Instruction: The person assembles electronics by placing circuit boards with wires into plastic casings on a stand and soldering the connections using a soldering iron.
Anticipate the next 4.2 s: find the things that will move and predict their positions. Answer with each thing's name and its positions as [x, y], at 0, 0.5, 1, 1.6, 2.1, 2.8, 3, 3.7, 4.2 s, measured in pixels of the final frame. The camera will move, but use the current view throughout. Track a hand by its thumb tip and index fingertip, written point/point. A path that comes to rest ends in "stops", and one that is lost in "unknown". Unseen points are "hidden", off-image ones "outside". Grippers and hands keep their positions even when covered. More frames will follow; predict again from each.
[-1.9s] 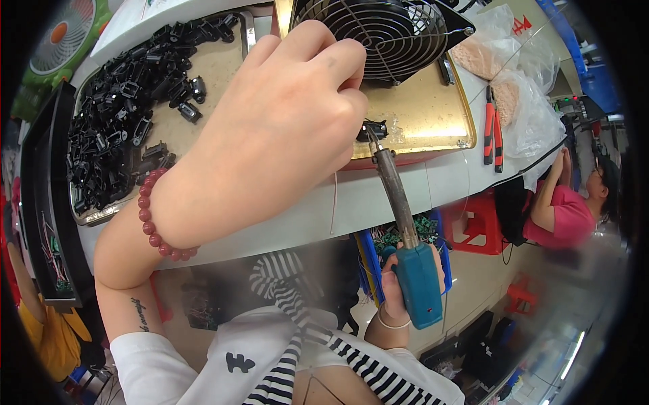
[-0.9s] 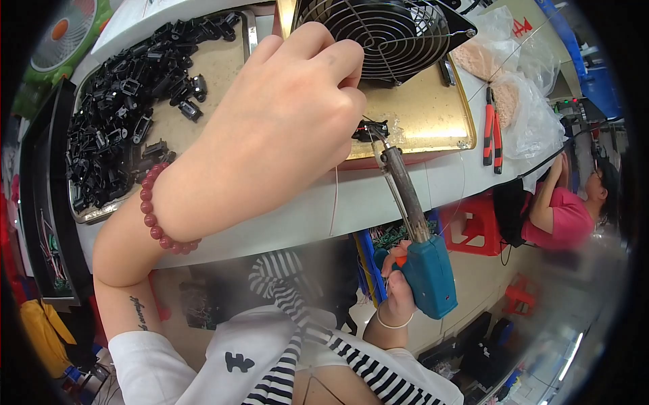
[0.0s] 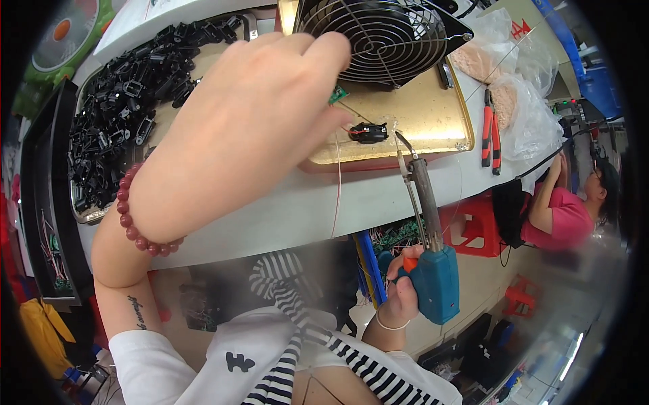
teal soldering gun: [436, 258] [444, 253] [444, 230] [437, 232] [434, 259] [434, 246] [441, 246] stops
black plastic casing: [369, 133] [187, 169] [66, 217] hidden hidden hidden hidden hidden hidden
green circuit board with wires: [338, 96] [135, 189] [50, 268] [66, 241] [48, 251] stops
black plastic casing: hidden [215, 144] [215, 144] [215, 144] [215, 144] [235, 144] [294, 133] [327, 136] [315, 137]
left hand: [327, 114]/[332, 79] [365, 168]/[343, 153] [18, 256]/[18, 242] [61, 275]/[60, 277] [189, 171]/[196, 154] [218, 154]/[227, 139] [265, 148]/[274, 118] [305, 146]/[309, 137] [252, 128]/[261, 91]
right hand: [416, 266]/[414, 263] [410, 277]/[420, 243] [424, 247]/[437, 212] [415, 252]/[425, 215] [396, 278]/[415, 238] [402, 268]/[416, 237] [409, 267]/[424, 235] stops

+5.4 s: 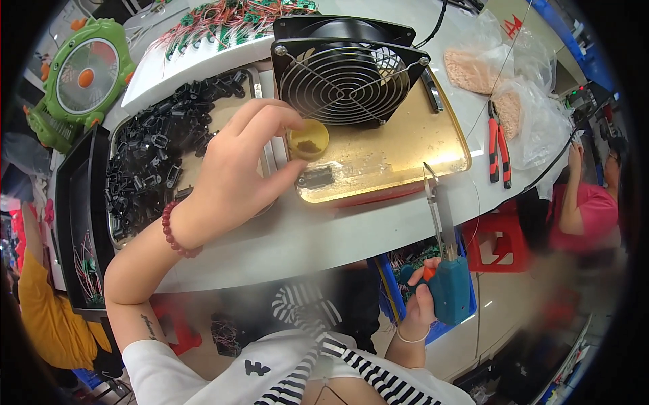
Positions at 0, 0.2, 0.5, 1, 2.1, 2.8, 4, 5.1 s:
teal soldering gun: [450, 266] [450, 266] [450, 267] [453, 267] [460, 278] stops
black plastic casing: hidden hidden hidden [196, 133] [371, 165] [361, 169] stops
green circuit board with wires: hidden hidden hidden hidden hidden hidden [173, 52] [229, 201]
left hand: [297, 161]/[296, 129] [293, 159]/[293, 127] [279, 149]/[283, 128] [206, 137]/[205, 123] [348, 173]/[359, 156] [213, 63]/[212, 60] [172, 52]/[171, 53] [222, 118]/[241, 115]
right hand: [418, 290]/[436, 257] [417, 289]/[435, 258] [419, 289]/[435, 259] [421, 291]/[438, 257] [428, 299]/[448, 269] [434, 293]/[453, 267] [432, 294]/[450, 263] [428, 296]/[448, 268]

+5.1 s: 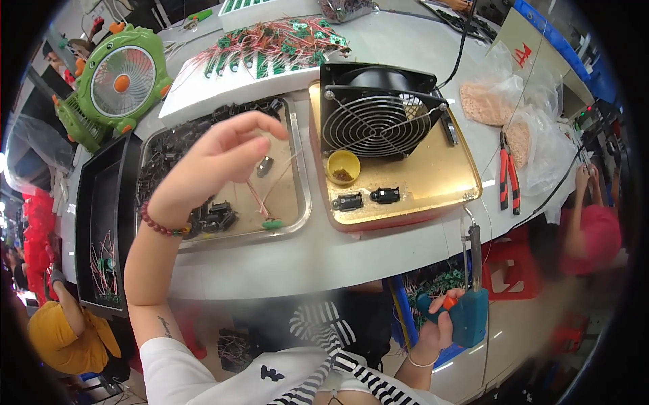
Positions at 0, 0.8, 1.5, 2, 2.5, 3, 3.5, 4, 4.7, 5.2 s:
teal soldering gun: [473, 296] [472, 299] [473, 298] [472, 295] [471, 295] [471, 295] [470, 294] [471, 292] [463, 301] [424, 307]
green circuit board with wires: [268, 218] [302, 208] [297, 168] [307, 157] [300, 166] [304, 171] [309, 176] [304, 173] [298, 191] [301, 185]
left hand: [268, 143]/[282, 142] [301, 217]/[297, 204] [300, 183]/[313, 180] [330, 167]/[317, 163] [323, 169]/[311, 166] [319, 177]/[310, 174] [318, 177]/[309, 173] [318, 177]/[310, 173] [332, 195]/[316, 211] [332, 182]/[312, 205]
right hand: [440, 316]/[459, 289] [441, 319]/[462, 292] [442, 318]/[462, 292] [442, 315]/[463, 289] [440, 315]/[460, 288] [441, 315]/[460, 289] [440, 316]/[460, 289] [439, 315]/[457, 286] [429, 324]/[452, 291] [395, 320]/[400, 304]

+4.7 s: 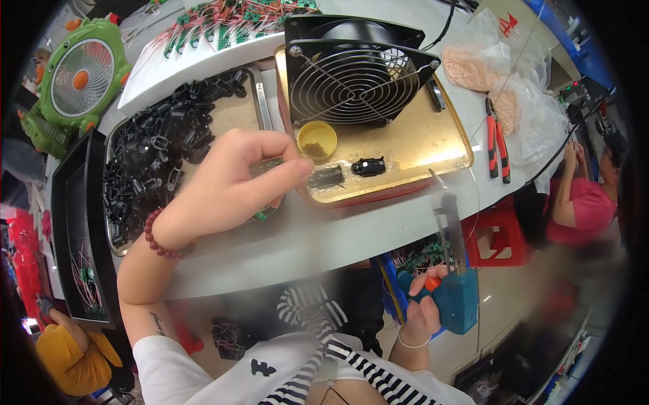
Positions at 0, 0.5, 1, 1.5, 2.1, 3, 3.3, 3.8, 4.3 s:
teal soldering gun: [457, 276] [417, 286] [417, 283] [419, 282] [424, 280] stops
green circuit board with wires: [267, 168] [270, 161] [274, 164] [278, 166] [280, 166] stops
left hand: [306, 169]/[289, 189] [305, 155]/[285, 182] [309, 156]/[286, 179] [309, 157]/[282, 181] [307, 159]/[295, 177] [310, 165]/[291, 182] [307, 160]/[294, 176] [307, 161]/[292, 177] [307, 162]/[288, 179]
right hand: [424, 303]/[444, 266] [387, 302]/[391, 283] [382, 303]/[387, 292] [380, 301]/[385, 294] [387, 298]/[393, 290] [388, 295]/[392, 289] [388, 293]/[393, 289] [387, 295]/[391, 289] [389, 301]/[398, 278]

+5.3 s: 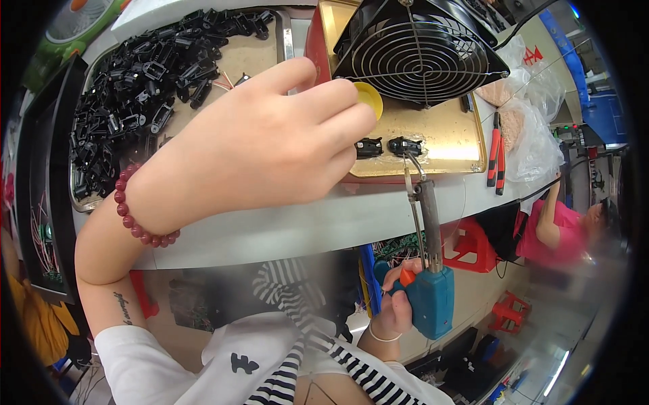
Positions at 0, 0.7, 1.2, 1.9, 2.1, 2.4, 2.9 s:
teal soldering gun: [433, 275] [433, 277] [416, 274] [413, 273] [412, 275] [406, 277] [417, 273]
right hand: [397, 294]/[409, 261] [398, 293]/[413, 263] [372, 288]/[383, 276] [378, 288]/[392, 269] [380, 287]/[394, 269] [385, 275]/[392, 278] [381, 288]/[396, 272]

